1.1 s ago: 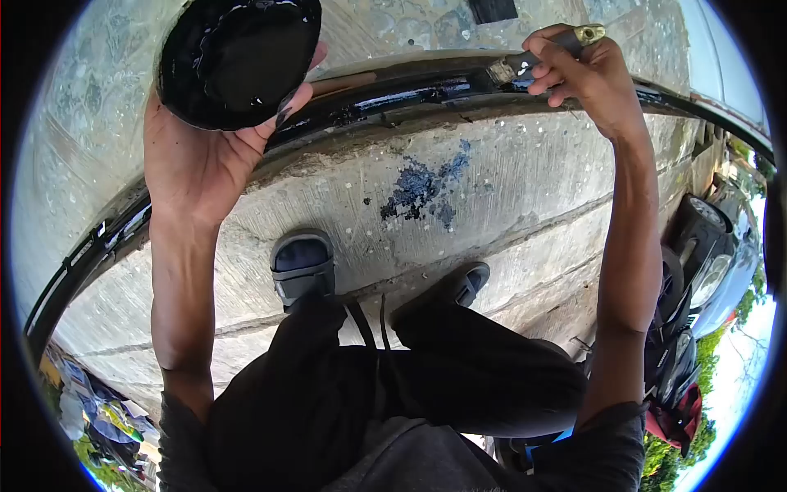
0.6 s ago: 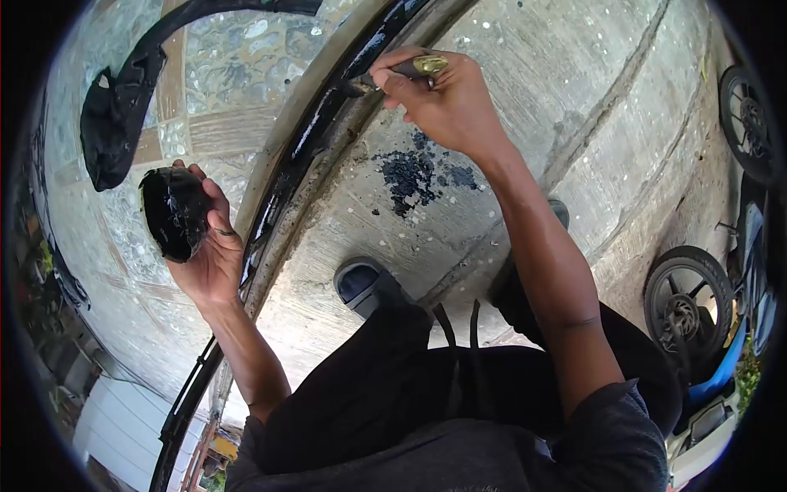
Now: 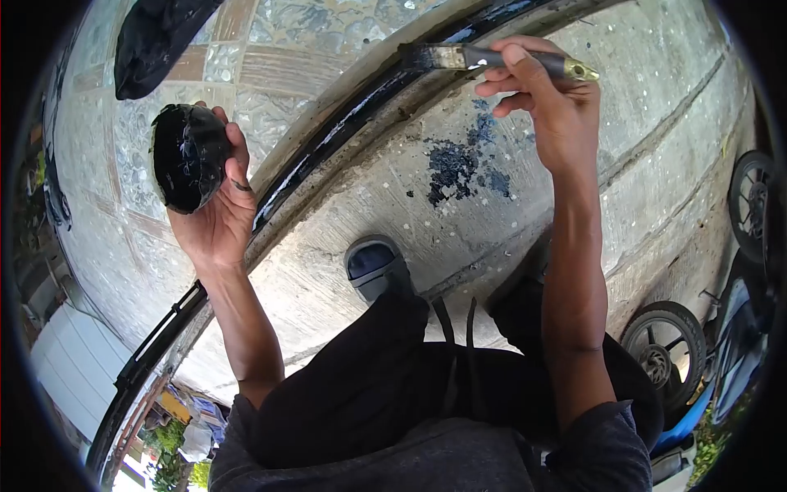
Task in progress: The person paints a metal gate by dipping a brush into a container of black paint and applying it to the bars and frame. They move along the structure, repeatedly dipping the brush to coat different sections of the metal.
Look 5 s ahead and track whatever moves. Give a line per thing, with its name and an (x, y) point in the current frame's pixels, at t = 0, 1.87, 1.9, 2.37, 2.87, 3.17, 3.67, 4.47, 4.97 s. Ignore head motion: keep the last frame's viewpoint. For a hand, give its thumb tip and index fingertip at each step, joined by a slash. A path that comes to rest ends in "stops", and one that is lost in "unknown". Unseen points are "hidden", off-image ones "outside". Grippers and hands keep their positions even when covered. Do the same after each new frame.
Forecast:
black paint container: (189, 157) hidden hidden hidden hidden hidden outside outside outside
paintbrush with gold-tipped handle: (492, 59) hidden hidden hidden outside outside (383, 9) outside outside

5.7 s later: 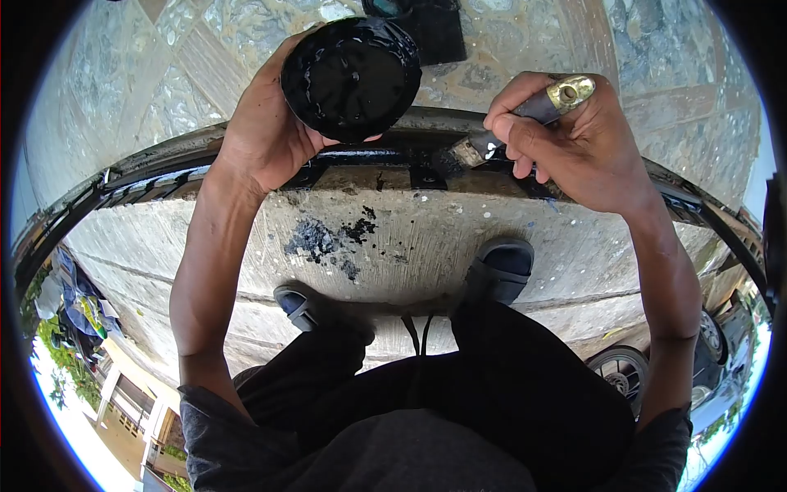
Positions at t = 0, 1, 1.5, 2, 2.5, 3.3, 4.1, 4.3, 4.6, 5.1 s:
black paint container: (350, 79) (278, 68) (368, 73) (551, 83) (579, 95) (475, 44) (437, 79) (407, 83) (371, 60) (328, 75)
paintbrush with gold-tipped handle: (510, 125) (401, 107) (641, 82) (707, 164) (681, 149) (622, 167) (614, 145) (610, 147) (536, 130) (498, 136)
left hand: (294, 40)/(354, 46) (219, 43)/(288, 30) (308, 41)/(355, 23) (512, 22)/(544, 32) (536, 35)/(560, 37) outside/(477, 11) (384, 12)/(433, 29) (349, 16)/(401, 26) (300, 13)/(360, 11) (251, 45)/(319, 29)
right hand: (500, 126)/(498, 137) (401, 113)/(399, 118) (745, 120)/(705, 65) (683, 162)/(689, 133) (731, 159)/(709, 135) (608, 174)/(602, 168) (599, 152)/(593, 150) (593, 154)/(594, 157) (535, 135)/(537, 138) (487, 145)/(488, 148)

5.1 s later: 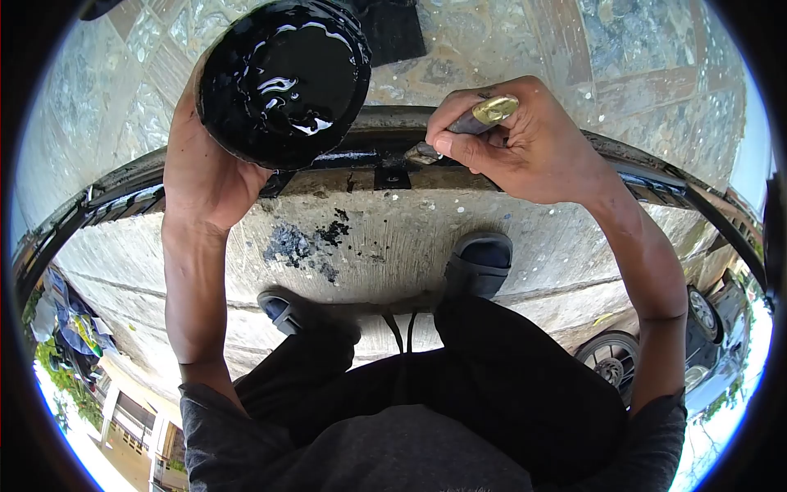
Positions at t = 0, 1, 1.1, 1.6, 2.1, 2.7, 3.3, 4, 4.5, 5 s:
black paint container: (284, 84) (220, 90) (221, 91) (228, 87) (211, 90) (214, 87) (212, 79) (192, 70) (158, 91) (103, 216)
paintbrush with gold-tipped handle: (456, 130) (403, 98) (418, 114) (399, 115) (428, 88) (439, 114) (470, 111) (551, 156) (593, 223) (593, 243)
left hand: (207, 62)/(274, 38) (167, 66)/(246, 28) (168, 68)/(245, 30) (177, 66)/(252, 30) (162, 70)/(236, 31) (165, 63)/(239, 26) (180, 54)/(248, 21) (155, 58)/(239, 12) (117, 94)/(199, 28) (87, 234)/(103, 122)
right hand: (445, 141)/(446, 144) (384, 114)/(407, 122) (406, 118)/(418, 121) (399, 133)/(409, 131) (402, 112)/(416, 120) (430, 107)/(427, 121) (457, 105)/(468, 128) (572, 138)/(570, 150) (621, 214)/(613, 222) (602, 243)/(596, 233)

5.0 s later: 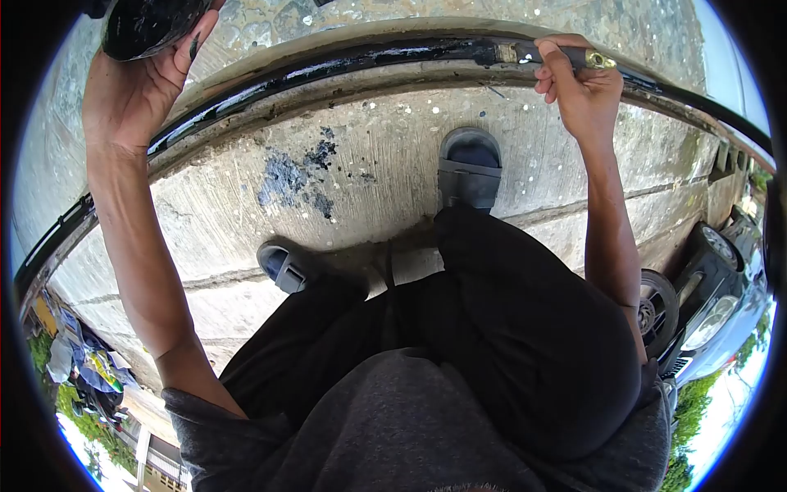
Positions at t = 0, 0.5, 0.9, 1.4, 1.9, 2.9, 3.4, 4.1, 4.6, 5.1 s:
black paint container: (154, 22) (143, 42) (136, 56) (131, 60) (151, 37) (212, 9) outside (276, 1) outside outside
paintbrush with gold-tipped handle: (539, 53) (555, 44) (305, 24) (327, 7) outside outside outside (587, 24) (572, 25) outside
left hand: (146, 16)/outside (114, 21)/outside (108, 39)/outside (103, 55)/(139, 15) (131, 34)/(172, 3) outside outside outside outside outside
right hand: (544, 47)/(538, 45) (595, 43)/(572, 32) (299, 25)/(294, 24) outside outside outside outside (580, 26)/(574, 27) (567, 25)/(560, 27) outside

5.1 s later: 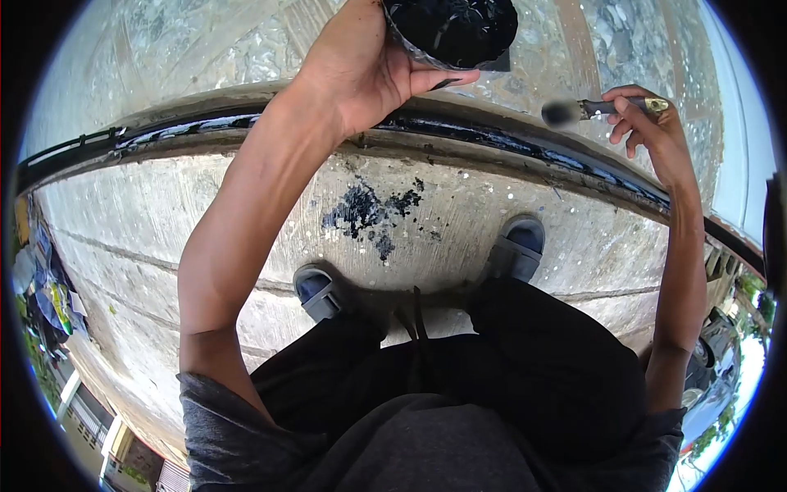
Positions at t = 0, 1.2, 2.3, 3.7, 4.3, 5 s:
black paint container: (451, 27) (609, 73) (630, 115) (598, 99) (591, 98) (584, 93)
paintbrush with gold-tipped handle: (603, 109) (706, 202) (663, 172) (645, 161) (638, 158) (652, 158)
left hand: outside (621, 61)/(616, 68) (642, 88)/(630, 97) (613, 74)/(590, 81) (605, 71)/(584, 81) (599, 64)/(578, 71)
right hand: (617, 99)/(605, 98) (714, 205)/(709, 199) (659, 171)/(656, 171) (647, 164)/(643, 161) (639, 161)/(637, 160) (651, 158)/(648, 156)

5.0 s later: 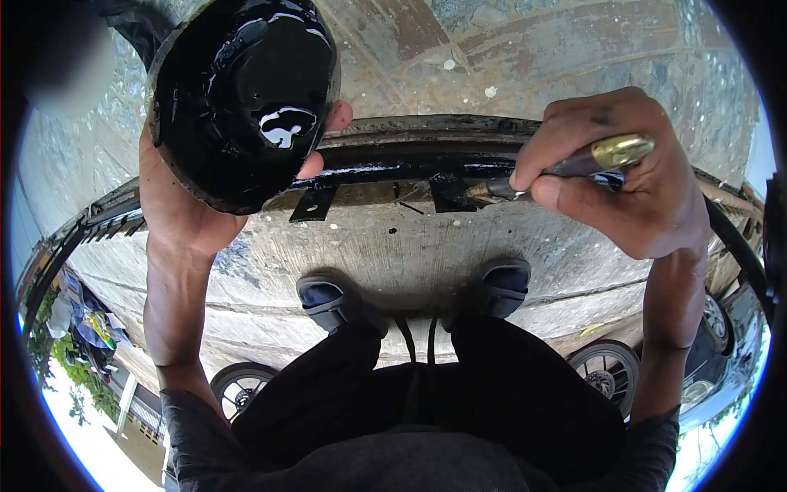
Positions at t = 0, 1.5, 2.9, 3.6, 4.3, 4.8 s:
black paint container: (245, 105) (201, 132) (519, 86) (515, 81) (489, 84) (470, 78)
paintbrush with gold-tipped handle: (547, 172) (644, 127) (699, 208) (697, 189) (717, 182) (707, 167)
left hand: (170, 71)/(280, 33) (138, 104)/(246, 33) (542, 25)/(531, 51) (560, 37)/(529, 31) (539, 38)/(509, 26) (515, 27)/(491, 18)
right hand: (546, 171)/(533, 167) (652, 116)/(630, 106) (701, 206)/(696, 201) (687, 197)/(683, 192) (714, 192)/(707, 188) (709, 173)/(713, 177)

